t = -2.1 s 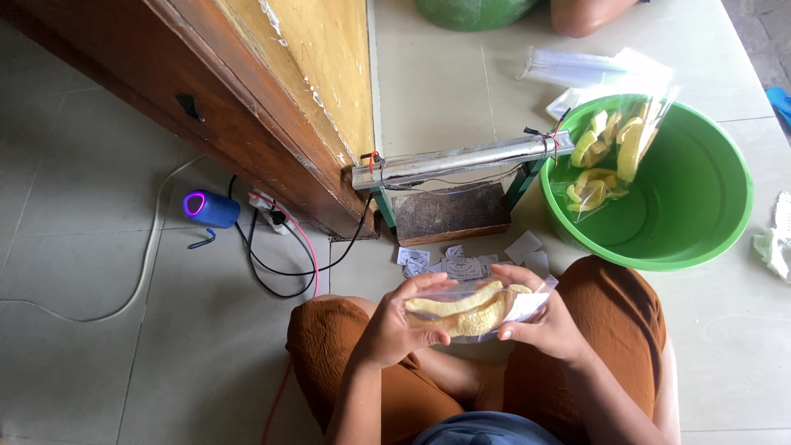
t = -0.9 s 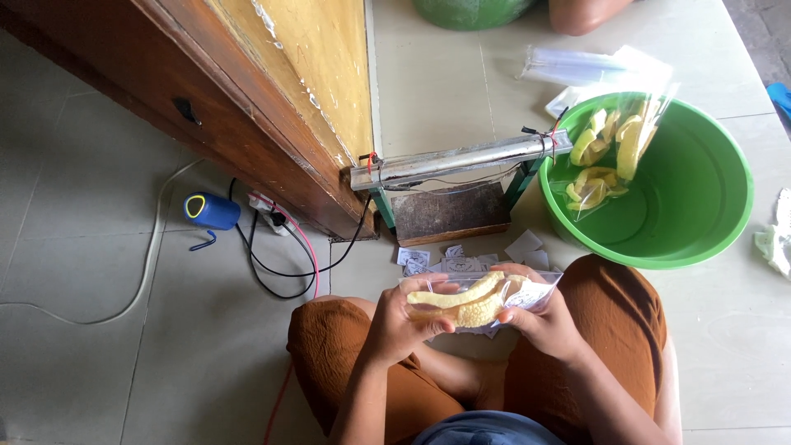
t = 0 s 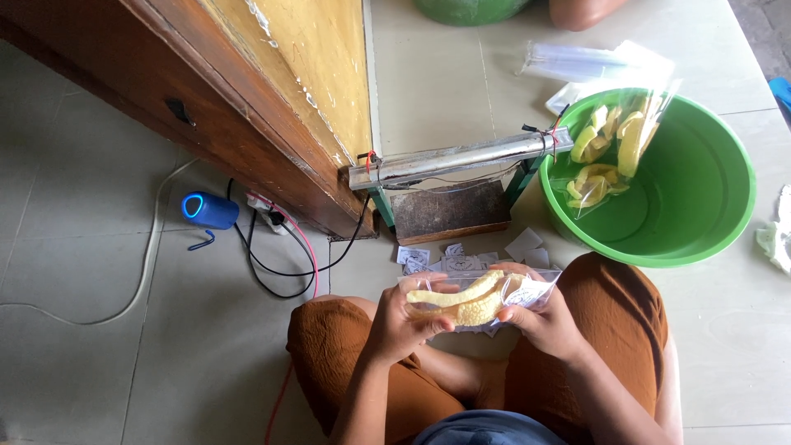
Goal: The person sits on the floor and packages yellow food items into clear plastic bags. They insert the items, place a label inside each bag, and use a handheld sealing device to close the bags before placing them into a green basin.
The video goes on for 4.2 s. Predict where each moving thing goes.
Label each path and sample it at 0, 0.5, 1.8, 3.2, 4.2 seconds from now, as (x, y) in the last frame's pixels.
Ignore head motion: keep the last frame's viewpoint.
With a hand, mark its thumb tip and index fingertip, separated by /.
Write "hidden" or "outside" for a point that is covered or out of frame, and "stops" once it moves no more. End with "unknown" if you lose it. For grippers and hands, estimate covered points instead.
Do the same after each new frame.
clear plastic bag of yellow food strips: (470, 302) (457, 287) hidden hidden hidden
clear plastic bag of yellow food strips: (637, 133) (637, 133) (637, 133) (504, 258) (388, 297)
left hand: (451, 327)/(445, 277) (402, 271)/(437, 289) (254, 373)/(233, 365) (445, 320)/(419, 254) (396, 287)/(401, 265)
right hand: (503, 314)/(497, 269) (519, 260)/(507, 290) (562, 207)/(568, 201) (521, 269)/(548, 240) (463, 272)/(453, 259)

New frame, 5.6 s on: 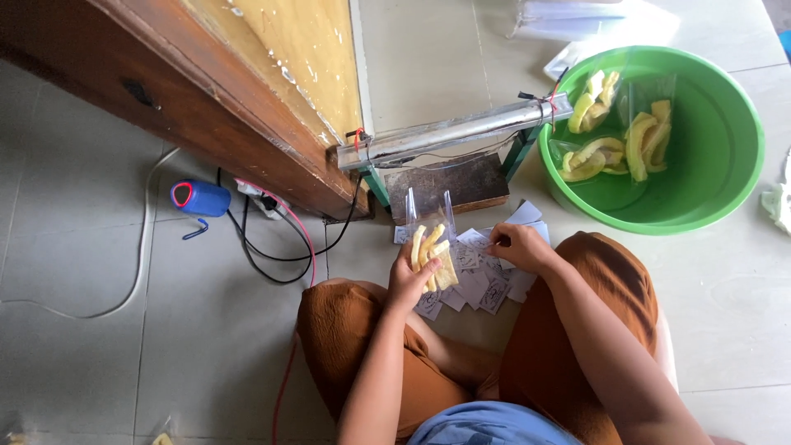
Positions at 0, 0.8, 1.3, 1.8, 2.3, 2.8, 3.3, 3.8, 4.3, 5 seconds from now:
clear plastic bag of yellow food strips: (431, 251) (459, 264) (458, 261) (459, 260) (458, 274) (461, 284) (470, 275) (464, 266) (480, 289) (466, 292)
white printed paper label: (501, 241) (511, 226) (501, 231) (505, 226) (484, 270) (473, 275) (463, 278) (453, 274) hidden hidden
left hand: (441, 260)/(424, 238) (466, 290)/(448, 258) (465, 285)/(447, 251) (465, 282)/(446, 250) (468, 291)/(456, 253) (469, 290)/(466, 263) (471, 297)/(462, 261) (456, 284)/(453, 255) (454, 299)/(457, 282) (414, 291)/(419, 299)
right hand: (489, 249)/(490, 243) (511, 234)/(505, 222) (507, 232)/(501, 229) (505, 229)/(502, 221) (492, 266)/(487, 273) (482, 272)/(480, 266) (496, 266)/(480, 228) (501, 244)/(486, 229) (505, 285)/(492, 284) (523, 280)/(519, 284)

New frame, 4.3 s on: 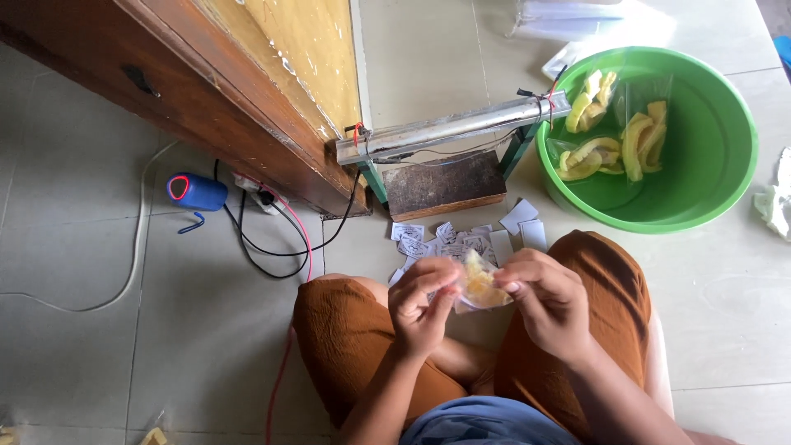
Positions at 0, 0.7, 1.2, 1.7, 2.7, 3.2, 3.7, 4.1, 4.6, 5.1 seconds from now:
clear plastic bag of yellow food strips: (480, 283) (466, 285) (465, 281) (470, 289) (458, 251) (507, 223) (496, 270) (476, 256) (450, 254) (448, 223)
white printed paper label: hidden hidden hidden hidden hidden hidden hidden hidden (448, 268) (440, 245)
left hand: (454, 293)/(457, 276) (414, 285)/(419, 292) (423, 292)/(421, 293) (420, 282)/(420, 291) (436, 256)/(437, 251) (405, 247)/(400, 247) (474, 274)/(479, 264) (446, 253)/(448, 255) (425, 230)/(427, 227) (417, 217)/(420, 218)
right hand: (504, 280)/(492, 278) (523, 274)/(519, 278) (519, 283)/(514, 277) (533, 268)/(532, 272) (486, 244)/(484, 239) (522, 238)/(528, 236) (516, 260)/(517, 259) (509, 251)/(513, 248) (487, 229)/(493, 227) (486, 205)/(490, 204)

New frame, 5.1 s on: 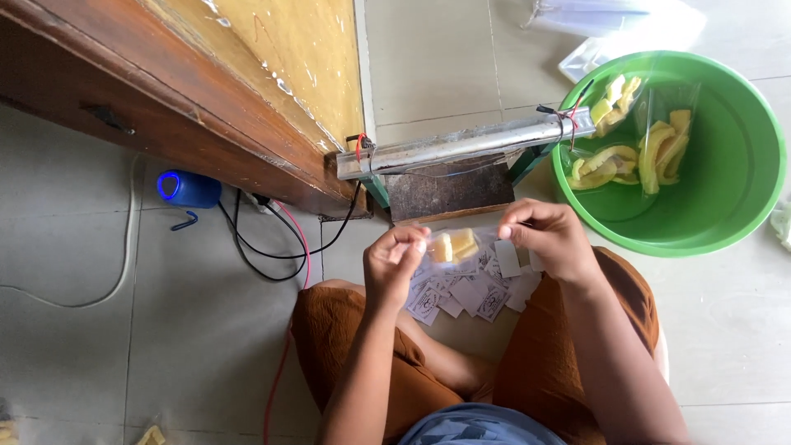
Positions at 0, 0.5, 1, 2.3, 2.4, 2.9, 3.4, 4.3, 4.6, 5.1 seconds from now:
clear plastic bag of yellow food strips: (455, 248) (439, 240) (439, 229) (436, 230) (437, 230) (415, 239) (358, 300) (473, 336) (495, 359) (445, 320)
white printed paper label: (446, 271) (439, 247) (438, 229) (433, 231) (432, 232) (413, 250) hidden hidden hidden hidden
left hand: (422, 241)/(425, 242) (396, 196)/(394, 199) (390, 179)/(388, 180) (385, 181)/(383, 183) (384, 182)/(382, 185) (388, 207)/(388, 215) (313, 304)/(328, 302) (430, 429)/(415, 325) (518, 411)/(477, 332) (414, 312)/(398, 280)
right hand: (496, 231)/(501, 230) (479, 183)/(478, 188) (474, 164)/(474, 169) (466, 162)/(466, 166) (464, 163)/(464, 166) (450, 198)/(463, 180) (494, 251)/(488, 250) (483, 386)/(489, 286) (526, 414)/(480, 307) (477, 341)/(486, 279)

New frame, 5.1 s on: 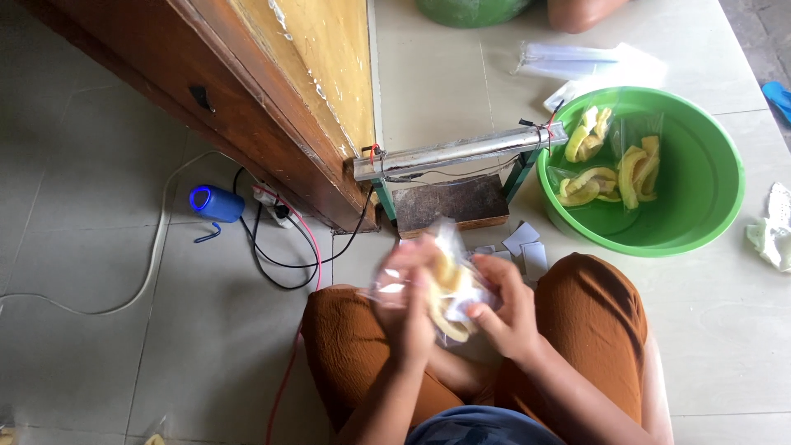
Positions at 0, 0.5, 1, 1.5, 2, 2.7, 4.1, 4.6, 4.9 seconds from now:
clear plastic bag of yellow food strips: (445, 287) (452, 264) (464, 275) (474, 268) (471, 266) (471, 266) (462, 254) (460, 257) (457, 238)
white printed paper label: hidden (470, 263) (481, 270) (491, 265) (488, 264) (487, 273) hidden (467, 234) (470, 226)
left hand: (419, 272)/(405, 248) (373, 259)/(367, 230) (419, 288)/(412, 241) (399, 257)/(428, 248) (397, 256)/(428, 246) (444, 287)/(432, 255) (426, 277)/(413, 251) (424, 274)/(419, 267) (405, 263)/(400, 237)
right hand: (474, 307)/(481, 260) (472, 290)/(478, 269) (499, 276)/(497, 271) (539, 242)/(514, 242) (534, 246)/(511, 253) (522, 244)/(507, 247) (508, 258)/(530, 213) (516, 249)/(514, 227) (512, 250)/(519, 225)

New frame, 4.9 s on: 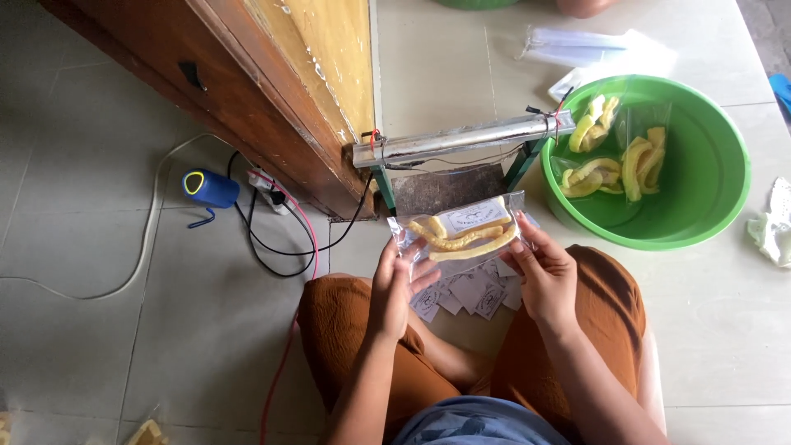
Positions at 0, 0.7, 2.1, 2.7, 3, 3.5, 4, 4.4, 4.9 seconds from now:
clear plastic bag of yellow food strips: (460, 230) (465, 242) (468, 270) (453, 265) (448, 272) (467, 289) (456, 273) (463, 268) (459, 291)
white printed paper label: (473, 218) (480, 237) (463, 288) (449, 297) (441, 295) (459, 305) (456, 305) (464, 308) hidden
left hand: (406, 255)/(401, 227) (430, 262)/(412, 233) (465, 281)/(460, 250) (448, 269)/(437, 237) (400, 240)/(421, 222) (430, 254)/(459, 239) (407, 247)/(420, 219) (462, 276)/(445, 239) (452, 315)/(457, 269)
right hand: (516, 243)/(524, 218) (515, 242)/(521, 215) (500, 267)/(485, 248) (462, 295)/(473, 251) (452, 302)/(469, 247) (516, 242)/(487, 238) (462, 289)/(468, 271) (478, 285)/(482, 269) (460, 301)/(460, 273)

